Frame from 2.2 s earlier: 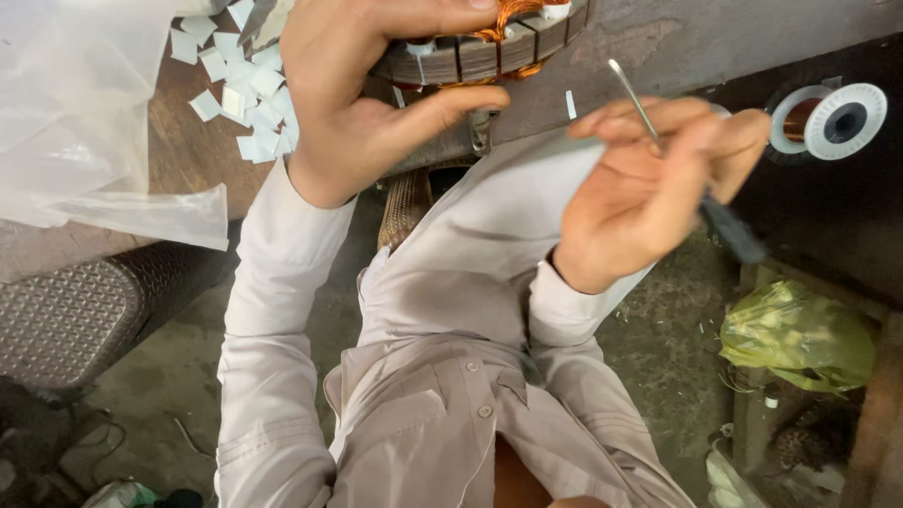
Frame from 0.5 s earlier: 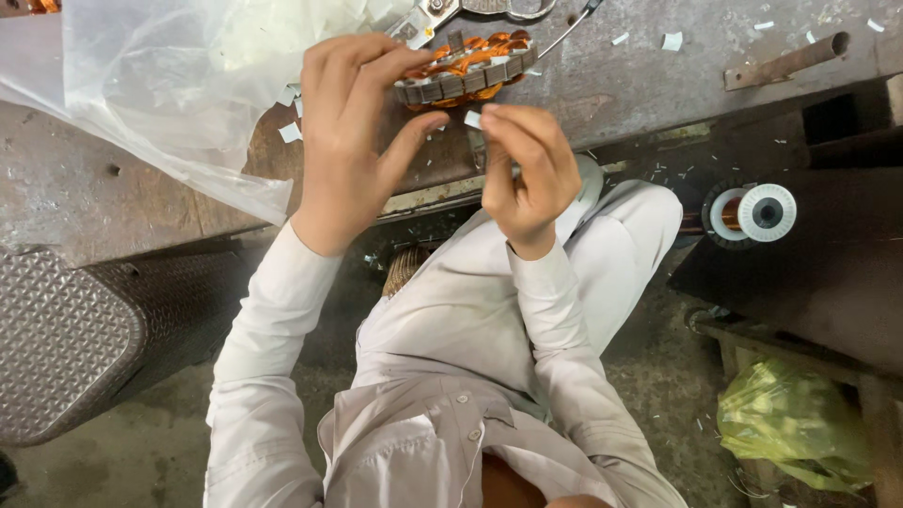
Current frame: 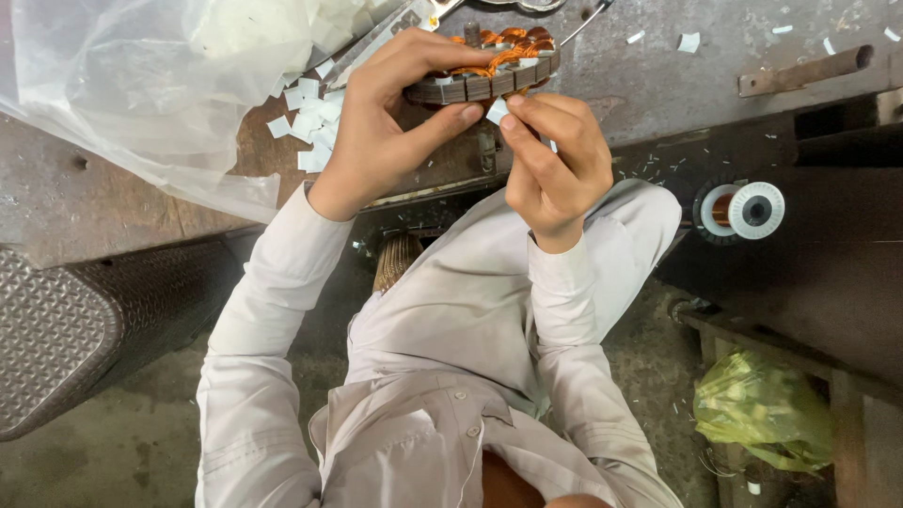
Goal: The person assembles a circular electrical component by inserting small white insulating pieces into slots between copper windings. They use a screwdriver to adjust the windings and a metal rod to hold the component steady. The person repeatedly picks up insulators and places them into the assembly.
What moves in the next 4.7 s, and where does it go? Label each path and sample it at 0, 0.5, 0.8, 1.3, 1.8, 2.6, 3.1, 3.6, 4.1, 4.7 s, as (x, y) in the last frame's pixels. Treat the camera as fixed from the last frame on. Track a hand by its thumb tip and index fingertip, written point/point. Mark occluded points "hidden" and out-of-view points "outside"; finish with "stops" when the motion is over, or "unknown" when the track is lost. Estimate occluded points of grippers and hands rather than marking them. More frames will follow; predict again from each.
copper-wound circular stator: (483, 68) (517, 61) (526, 59) (525, 54) (529, 47) (522, 29) (514, 31) (508, 48) (496, 65) (504, 50)
small white insulating piece: (498, 111) (534, 99) (545, 95) (545, 89) (536, 85) hidden hidden hidden hidden hidden
left hand: (471, 113)/(478, 58) (507, 107)/(523, 55) (514, 103)/(532, 51) (522, 97)/(539, 47) (518, 91)/(543, 31) (566, 76)/(556, 2) (555, 97)/(543, 15) (551, 110)/(539, 28) (541, 121)/(525, 48) (532, 92)/(525, 28)
right hand: (514, 119)/(509, 114) (536, 128)/(531, 105) (547, 131)/(544, 104) (547, 115)/(543, 87) (537, 102)/(535, 85) (540, 73)/(571, 9) (529, 94)/(561, 23) (534, 111)/(560, 45) (526, 121)/(547, 55) (492, 119)/(557, 61)

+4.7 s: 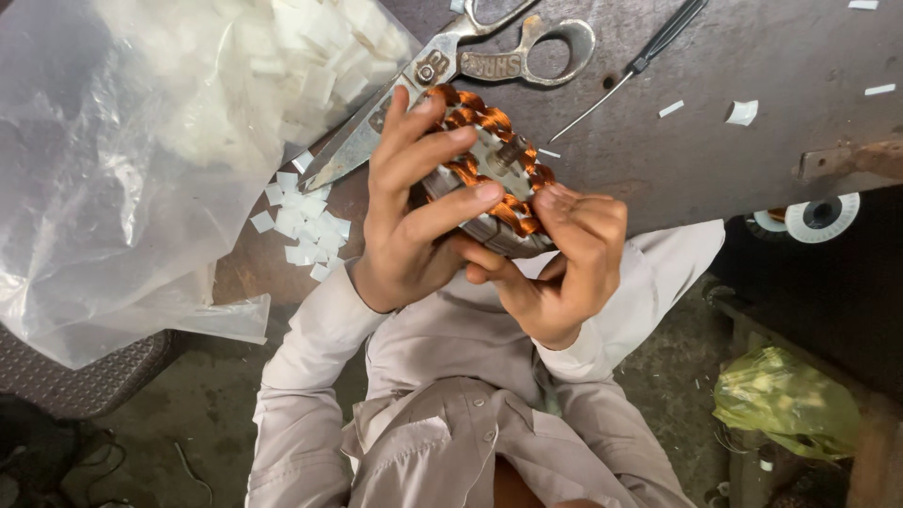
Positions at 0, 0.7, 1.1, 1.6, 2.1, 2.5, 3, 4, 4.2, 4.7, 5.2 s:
copper-wound circular stator: (483, 169) (539, 167) (527, 162) (492, 192) (490, 198) (478, 197) (484, 189) (470, 191) (480, 196) (485, 198) (485, 190)
black-handled screwdriver: (628, 75) (628, 75) (628, 75) hidden hidden hidden hidden hidden (597, 282) (596, 285) hidden
left hand: (511, 226)/(493, 191) (501, 265)/(494, 177) (499, 219)/(470, 149) (492, 211)/(466, 176) (481, 217)/(461, 184) (482, 225)/(468, 183) (483, 209)/(467, 175) (468, 205)/(449, 170) (467, 204)/(461, 177) (452, 190)/(459, 174) (453, 180)/(451, 190)
right hand: (456, 270)/(540, 204) (455, 275)/(538, 229) (692, 151)/(685, 101) (721, 137)/(728, 124) (692, 254)/(713, 239) (689, 247)/(706, 222) (682, 264)/(699, 229) (629, 370)/(620, 285) (630, 371)/(616, 282) (628, 367)/(608, 296) (616, 226)/(618, 203)

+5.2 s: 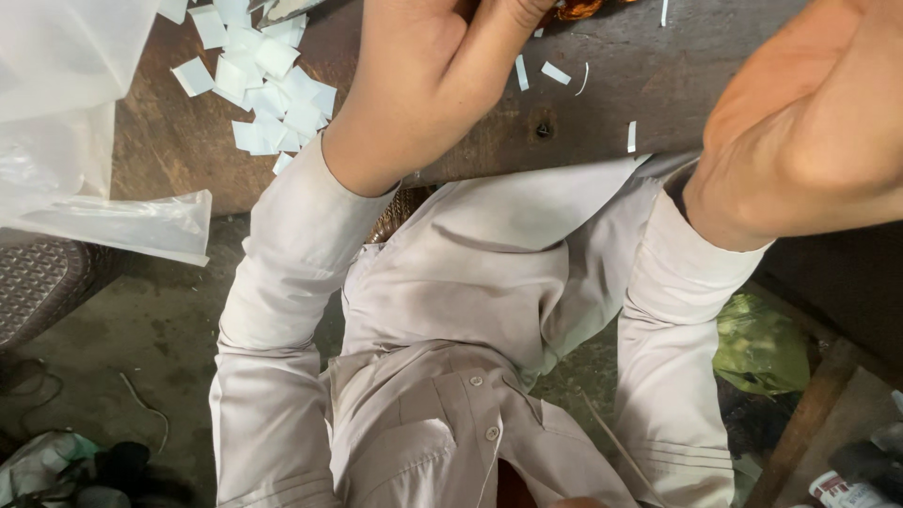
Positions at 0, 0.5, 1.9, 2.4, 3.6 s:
copper-wound circular stator: (581, 7) (579, 13) (600, 9) outside (593, 22)
left hand: outside/(521, 13) outside/(526, 17) outside outside (555, 18)/(576, 17)
right hand: (823, 37)/(819, 8) (798, 47)/(792, 24) (888, 10)/outside outside (895, 94)/(866, 81)

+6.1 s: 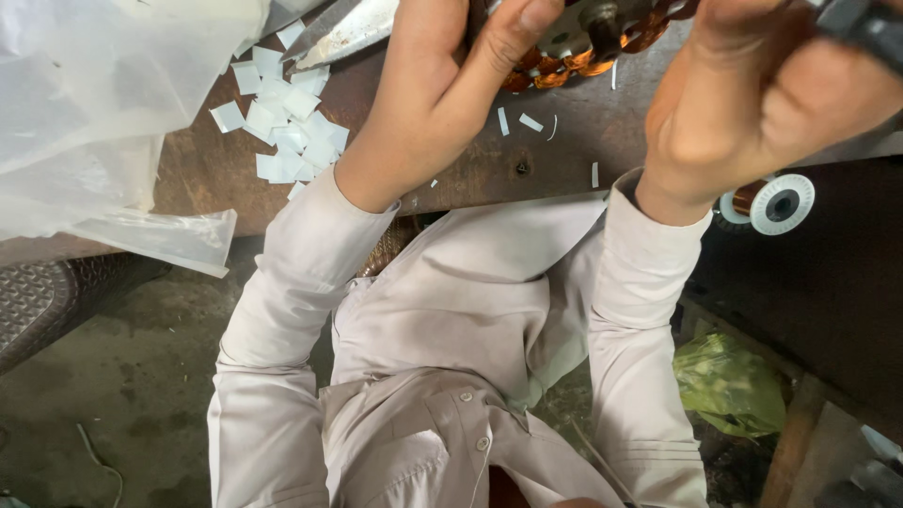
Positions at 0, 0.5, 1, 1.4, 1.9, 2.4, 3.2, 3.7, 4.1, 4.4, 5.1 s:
copper-wound circular stator: (586, 35) (563, 28) (569, 15) (561, 12) (565, 25) (571, 26) (582, 31) (585, 28) (585, 34) stops
black-handled screwdriver: hidden (673, 146) (642, 153) (559, 176) outside (734, 91) hidden hidden hidden hidden hidden
left hand: (530, 13)/(528, 8) (540, 19)/outside (539, 19)/outside (527, 14)/outside (530, 19)/outside (541, 14)/outside (522, 16)/(550, 3) (534, 17)/outside (532, 24)/(552, 5) (533, 23)/(555, 8) (531, 25)/(551, 19)

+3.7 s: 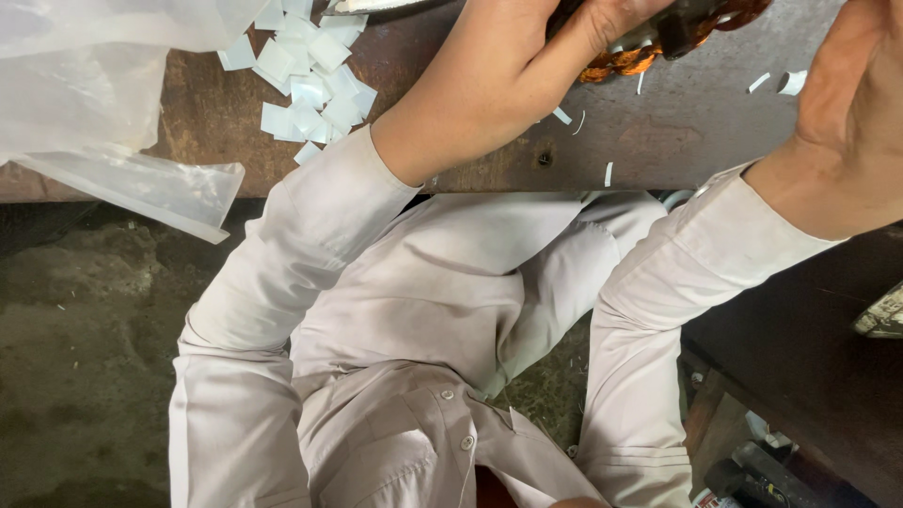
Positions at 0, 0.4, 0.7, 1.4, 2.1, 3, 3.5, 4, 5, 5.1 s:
copper-wound circular stator: (663, 25) (663, 31) (667, 32) (658, 31) (675, 29) (663, 34) (694, 7) outside (732, 18) (739, 14)
black-handled screwdriver: hidden hidden hidden hidden (902, 43) (763, 163) (696, 168) (654, 221) (779, 212) (778, 199)
left hand: (617, 3)/outside (617, 9)/outside (620, 8)/outside (614, 10)/(628, 10) (619, 25)/(646, 15) (641, 18)/(655, 8) (661, 24)/outside (681, 55)/outside (673, 68)/outside (667, 71)/outside
right hand: outside/(880, 10) outside/(817, 51) outside/(815, 17) (833, 8)/(813, 12) (839, 28)/(813, 35) (740, 98)/(794, 106) (697, 105)/(740, 117) (696, 109)/(711, 110) (740, 139)/(806, 157) (742, 121)/(794, 146)

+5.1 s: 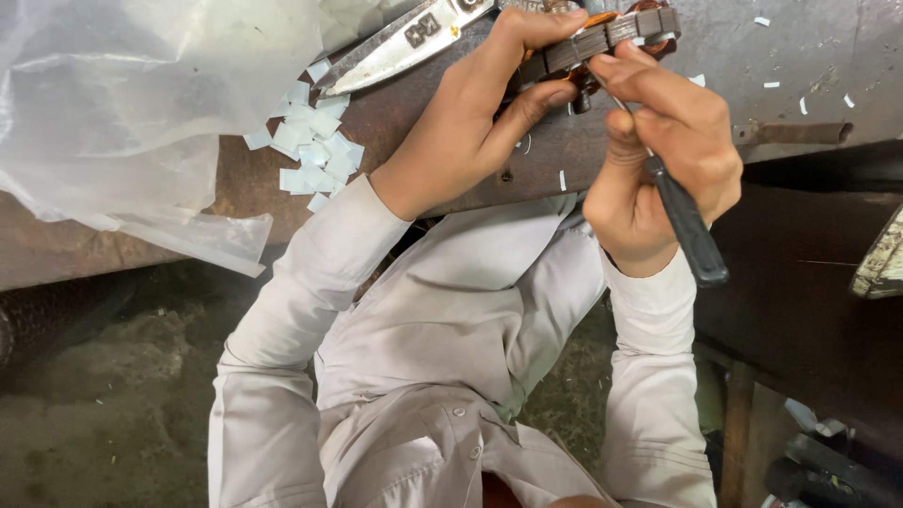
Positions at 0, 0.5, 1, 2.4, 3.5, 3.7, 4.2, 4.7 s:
copper-wound circular stator: (595, 47) (516, 35) (514, 44) (637, 40) (590, 144) (612, 137) (623, 132) (625, 130)
black-handled screwdriver: (652, 158) (524, 118) (603, 35) (589, 246) (613, 265) (747, 267) (792, 193) (755, 159)
left hand: (562, 94)/(562, 38) (511, 70)/(519, 4) (528, 41)/outside (618, 62)/outside (581, 161)/(596, 110) (606, 167)/(620, 109) (633, 157)/(644, 103) (644, 157)/(662, 106)
right hand: (609, 111)/(649, 120) (530, 82)/(529, 91) (561, 31)/(582, 39) (580, 242)/(584, 231) (612, 263)/(618, 247) (734, 282)/(761, 246) (754, 198)/(794, 174) (721, 142)/(742, 167)

